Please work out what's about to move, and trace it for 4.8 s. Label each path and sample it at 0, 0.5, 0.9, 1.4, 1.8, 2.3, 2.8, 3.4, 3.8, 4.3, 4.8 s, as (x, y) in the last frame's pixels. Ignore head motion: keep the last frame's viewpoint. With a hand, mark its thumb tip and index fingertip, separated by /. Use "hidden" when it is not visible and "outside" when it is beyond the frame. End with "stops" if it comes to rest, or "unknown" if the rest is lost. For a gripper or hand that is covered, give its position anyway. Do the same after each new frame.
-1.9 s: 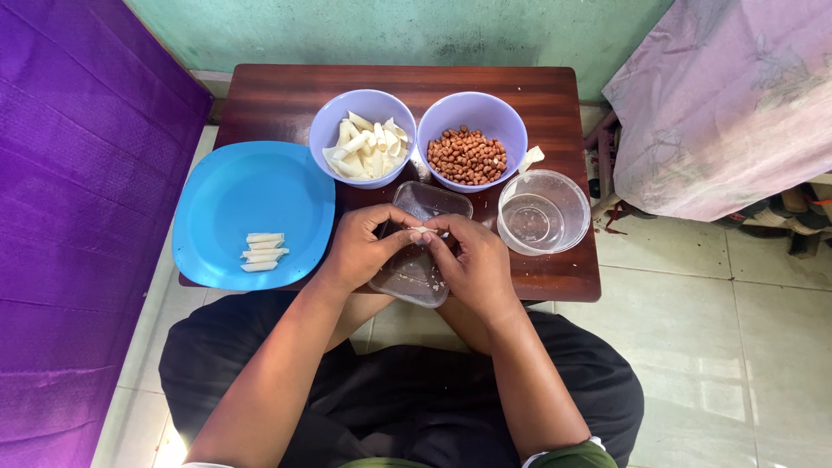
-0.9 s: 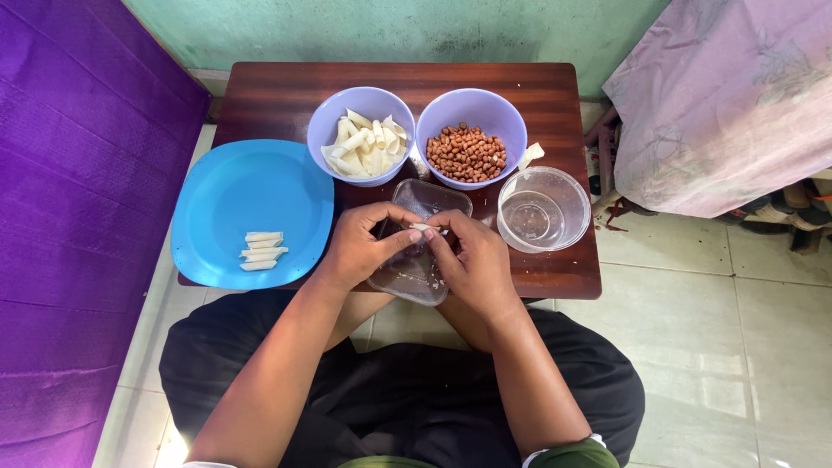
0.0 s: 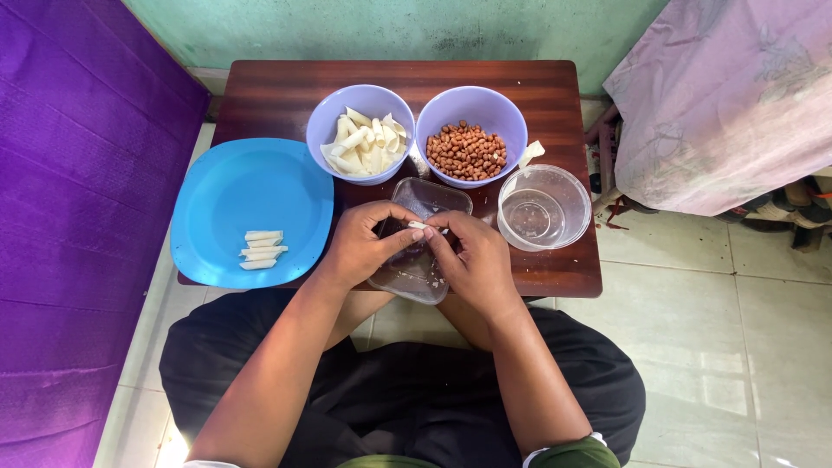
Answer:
small white rolled pastry wrapper: (419, 225) (420, 225) (417, 229) (412, 218) (418, 218) (438, 253) (398, 291) (286, 235) (262, 212) (266, 218) (264, 226)
left hand: (424, 231)/(425, 220) (423, 233)/(424, 222) (424, 236)/(424, 223) (413, 224)/(416, 216) (413, 221)/(418, 214) (421, 253)/(438, 246) (389, 297)/(390, 286) (246, 262)/(239, 233) (235, 229)/(244, 209) (241, 240)/(258, 225) (239, 246)/(255, 232)
right hand: (428, 229)/(425, 224) (430, 233)/(424, 230) (427, 234)/(422, 229) (431, 234)/(435, 211) (448, 254)/(444, 253) (447, 270)/(451, 235) (400, 303)/(392, 279) (289, 236)/(278, 233) (268, 206)/(257, 212) (267, 218)/(258, 217) (266, 225)/(255, 225)

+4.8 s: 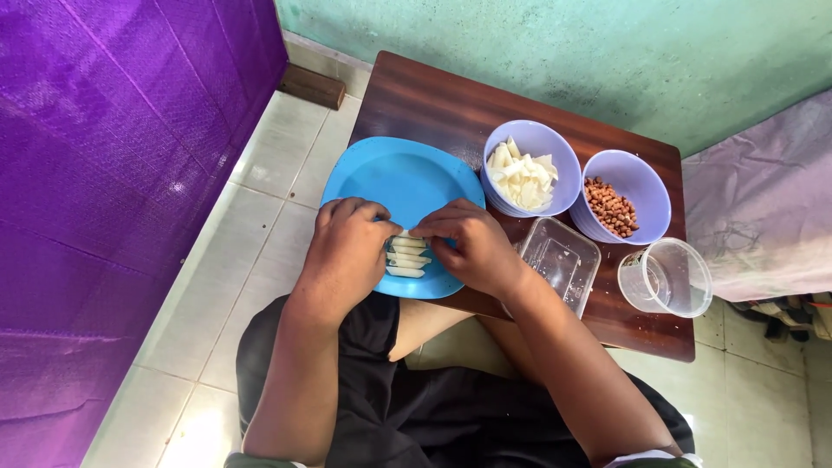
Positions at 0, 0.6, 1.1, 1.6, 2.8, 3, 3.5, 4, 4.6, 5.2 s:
left hand: (374, 247)/(393, 237) (393, 247)/(408, 235) (488, 293)/(490, 270) (560, 285)/(568, 269) (544, 293)/(568, 256) (543, 293)/(567, 254) (544, 295)/(571, 251) (544, 294)/(569, 257) (552, 299)/(583, 255) (550, 294)/(567, 252)
right hand: (430, 237)/(414, 233) (435, 241)/(422, 229) (490, 290)/(488, 269) (567, 292)/(579, 261) (554, 300)/(593, 245) (550, 296)/(576, 249) (550, 297)/(574, 252) (551, 299)/(590, 248) (548, 308)/(564, 259) (555, 319)/(595, 253)

